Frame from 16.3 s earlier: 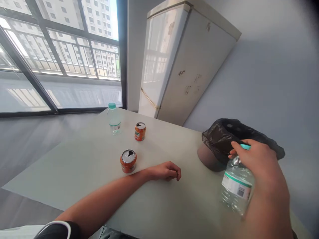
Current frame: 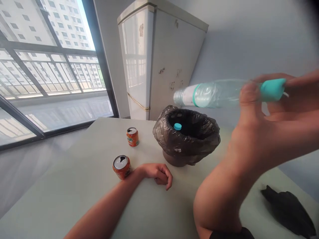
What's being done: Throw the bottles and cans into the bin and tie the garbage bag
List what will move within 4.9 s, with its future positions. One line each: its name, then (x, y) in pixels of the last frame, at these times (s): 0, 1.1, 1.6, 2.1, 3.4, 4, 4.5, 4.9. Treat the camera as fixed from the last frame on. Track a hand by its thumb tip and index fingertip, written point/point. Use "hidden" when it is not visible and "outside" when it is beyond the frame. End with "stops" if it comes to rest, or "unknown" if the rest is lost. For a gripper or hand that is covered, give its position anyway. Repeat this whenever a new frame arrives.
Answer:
clear plastic bottle with teal cap: (224, 94) (189, 126) stops
orange soda can: (122, 167) (122, 167) (118, 167) (148, 136) hidden hidden hidden hidden
left hand: (169, 185)/(167, 189) (176, 182)/(171, 186) unknown
right hand: (167, 104)/(175, 87) (154, 128)/(154, 135) (122, 171)/(118, 166) (159, 143)/(153, 124) (139, 138)/(137, 140) (135, 139)/(134, 137) (137, 142)/(134, 138) (145, 134)/(145, 134)

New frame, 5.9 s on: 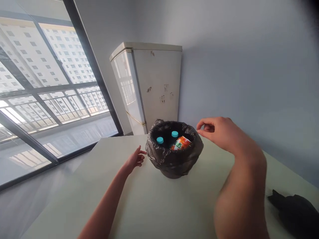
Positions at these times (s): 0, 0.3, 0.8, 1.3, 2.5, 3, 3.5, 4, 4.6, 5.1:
black bin liner bag: (174, 151) (174, 151) (169, 146) (169, 141) (170, 134) (168, 132) (167, 139) (171, 140) stops
left hand: (142, 146)/(144, 154) (150, 139)/(146, 145) (134, 131)/(134, 134) (129, 130)/(130, 127) (129, 119)/(138, 119) (111, 118)/(120, 128) (134, 123)/(141, 123) (165, 130)/(164, 124) (169, 132)/(167, 130) (163, 130)/(164, 127)
right hand: (199, 134)/(199, 134) (207, 145)/(199, 134) (197, 137)/(193, 132) (208, 117)/(207, 115) (209, 121)/(206, 118) (221, 102)/(217, 108) (197, 114)/(196, 119) (176, 127)/(166, 121) (165, 131)/(166, 121) (172, 133)/(176, 125)

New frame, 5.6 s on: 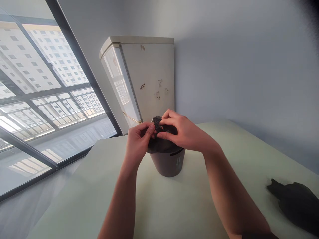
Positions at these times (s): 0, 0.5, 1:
left hand: (157, 125)/(160, 129) (149, 126)/(147, 123) (143, 128)/(142, 126)
right hand: (160, 132)/(161, 134) (165, 122)/(171, 130) (182, 113)/(184, 121)

